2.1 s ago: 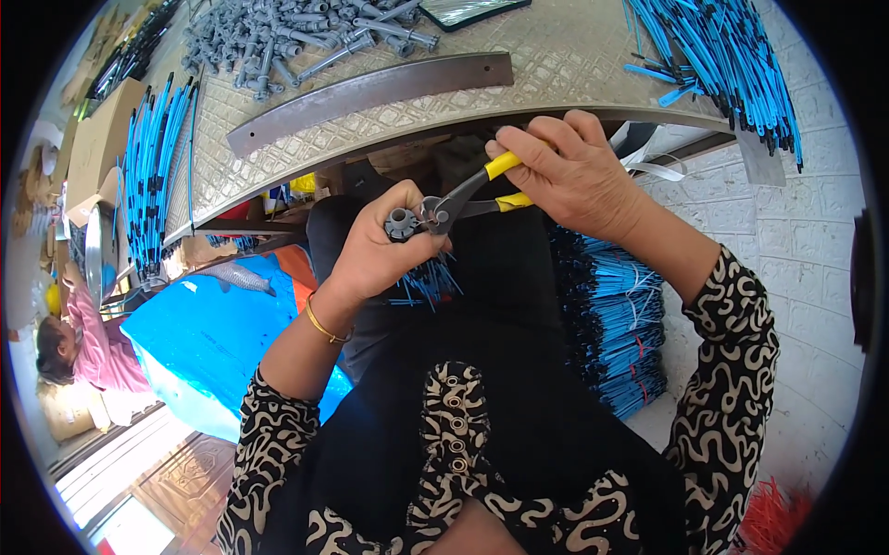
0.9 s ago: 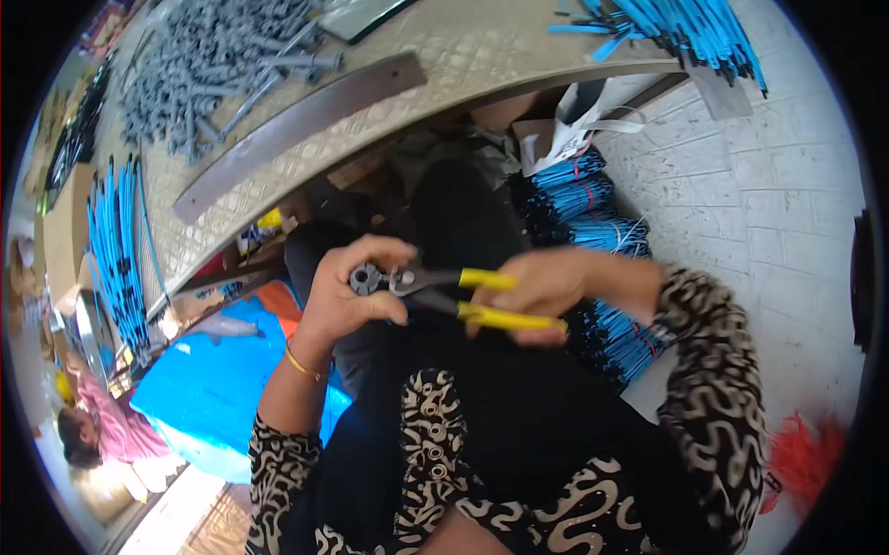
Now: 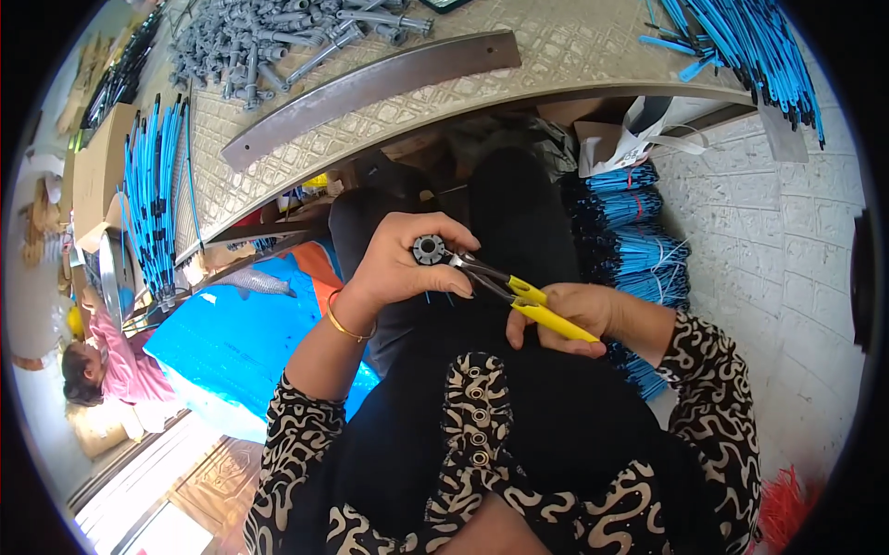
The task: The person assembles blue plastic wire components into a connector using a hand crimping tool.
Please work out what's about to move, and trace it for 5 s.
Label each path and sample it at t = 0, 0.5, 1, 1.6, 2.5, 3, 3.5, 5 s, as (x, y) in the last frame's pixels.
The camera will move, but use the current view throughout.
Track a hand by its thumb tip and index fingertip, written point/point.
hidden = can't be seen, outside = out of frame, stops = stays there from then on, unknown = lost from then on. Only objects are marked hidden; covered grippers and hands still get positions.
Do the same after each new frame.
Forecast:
yellow-handled pliers: (517, 293) (517, 248) (508, 287) (514, 272) (439, 215) (415, 229) (462, 252) (464, 256)
bundle of blue plastic ribs: (439, 272) (438, 265) (437, 273) (439, 282) (412, 262) (388, 265) (406, 268) (410, 277)
left hand: (472, 297)/(469, 241) (454, 251)/(460, 208) (462, 304)/(473, 240) (471, 295)/(474, 248) (339, 216)/(376, 153) (378, 255)/(366, 208) (411, 254)/(397, 235) (420, 273)/(405, 249)
right hand: (555, 325)/(510, 326) (554, 301)/(524, 253) (540, 296)/(540, 323) (548, 284)/(551, 296) (478, 245)/(476, 222) (418, 260)/(419, 239) (492, 285)/(477, 270) (479, 281)/(477, 272)

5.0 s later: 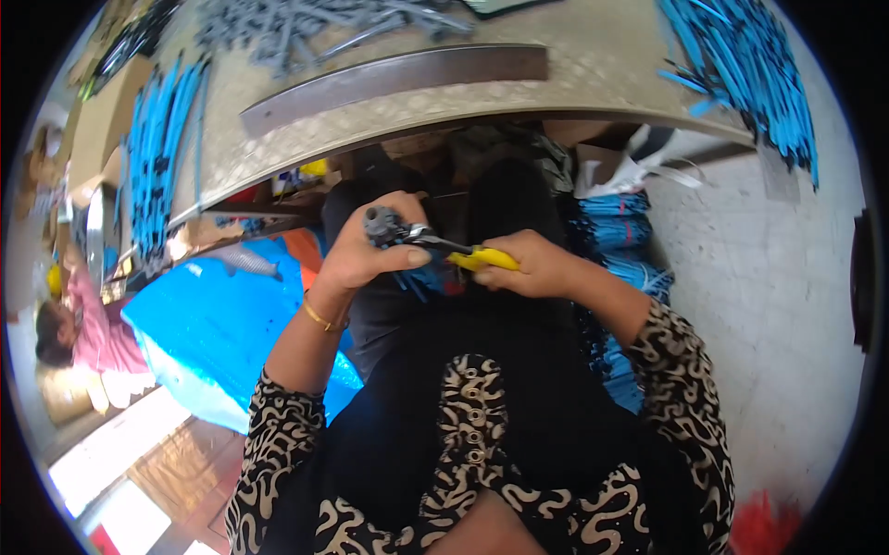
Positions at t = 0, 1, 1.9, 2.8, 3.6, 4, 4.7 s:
yellow-handled pliers: (465, 254) (478, 224) (500, 216) (510, 254) (517, 252) (504, 255) (501, 234)
bundle of blue plastic ribs: (414, 266) (432, 251) (436, 248) (437, 250) (438, 260) stops
left hand: (425, 263)/(411, 239) (435, 256)/(427, 212) (451, 246)/(451, 197) (456, 271)/(459, 217) (458, 275)/(463, 240) (454, 266)/(454, 239) (453, 248)/(450, 225)
right hand: (479, 280)/(476, 272) (519, 285)/(483, 247) (538, 276)/(514, 231) (533, 286)/(511, 252) (537, 270)/(541, 279) (510, 280)/(523, 285) (514, 268)/(527, 259)

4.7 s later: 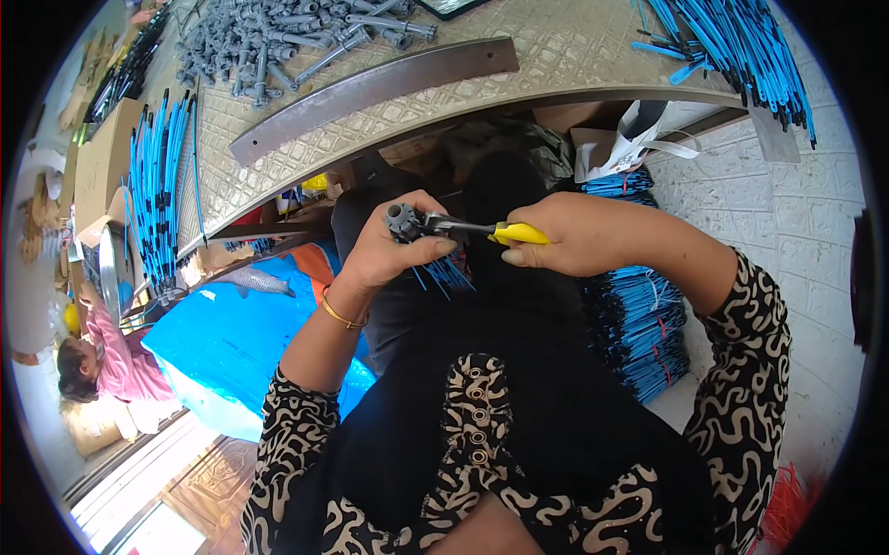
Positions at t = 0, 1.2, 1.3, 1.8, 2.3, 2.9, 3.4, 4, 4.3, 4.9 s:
yellow-handled pliers: (495, 232) (496, 239) (498, 237) (615, 91) (609, 50) stops
bundle of blue plastic ribs: (433, 261) (439, 270) (442, 268) (399, 242) (399, 274) (395, 339) (372, 338) (394, 322) (394, 320) (419, 285)
left hand: (450, 249)/(445, 227) (456, 255)/(448, 233) (460, 253)/(455, 230) (401, 226)/(398, 187) (241, 232)/(268, 213) (350, 324)/(379, 322) (336, 312)/(358, 322) (356, 278)/(382, 299) (360, 287)/(383, 301) (335, 185)/(343, 193)
right hand: (511, 264)/(525, 253) (511, 271)/(539, 254) (513, 271)/(538, 252) (620, 127)/(625, 94) (409, 260)/(382, 199) (432, 364)/(370, 300) (448, 351)/(389, 263) (418, 341)/(415, 316) (418, 327)/(415, 314) (426, 285)/(411, 279)

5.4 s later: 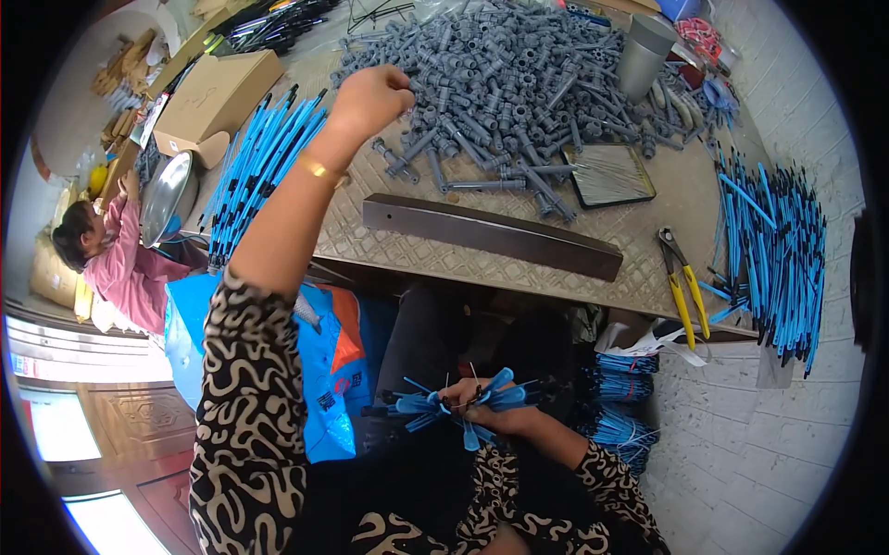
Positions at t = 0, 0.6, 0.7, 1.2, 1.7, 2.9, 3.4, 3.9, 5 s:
bundle of blue plastic ribs: (461, 407) (437, 401) (441, 402) (438, 405) (440, 421) (451, 444) (463, 348) (428, 311) (438, 350)
gray slotted plastic connector: hidden (450, 369) (453, 379) (451, 385) (449, 406) (457, 437) (465, 345) (428, 322) (431, 345)
left hand: (410, 104)/(404, 98) (440, 377)/(455, 364) (440, 382)/(456, 369) (435, 387)/(451, 379) (428, 426)/(448, 397) (435, 435)/(455, 403) (399, 373)/(364, 305) (443, 342)/(432, 306) (449, 354)/(444, 335)
right hand: (461, 416)/(455, 409) (454, 413)/(447, 403) (452, 412)/(445, 398) (448, 411)/(446, 397) (442, 422)/(451, 410) (461, 445)/(441, 418) (456, 376)/(461, 342) (419, 348)/(435, 310) (472, 346)/(452, 325)

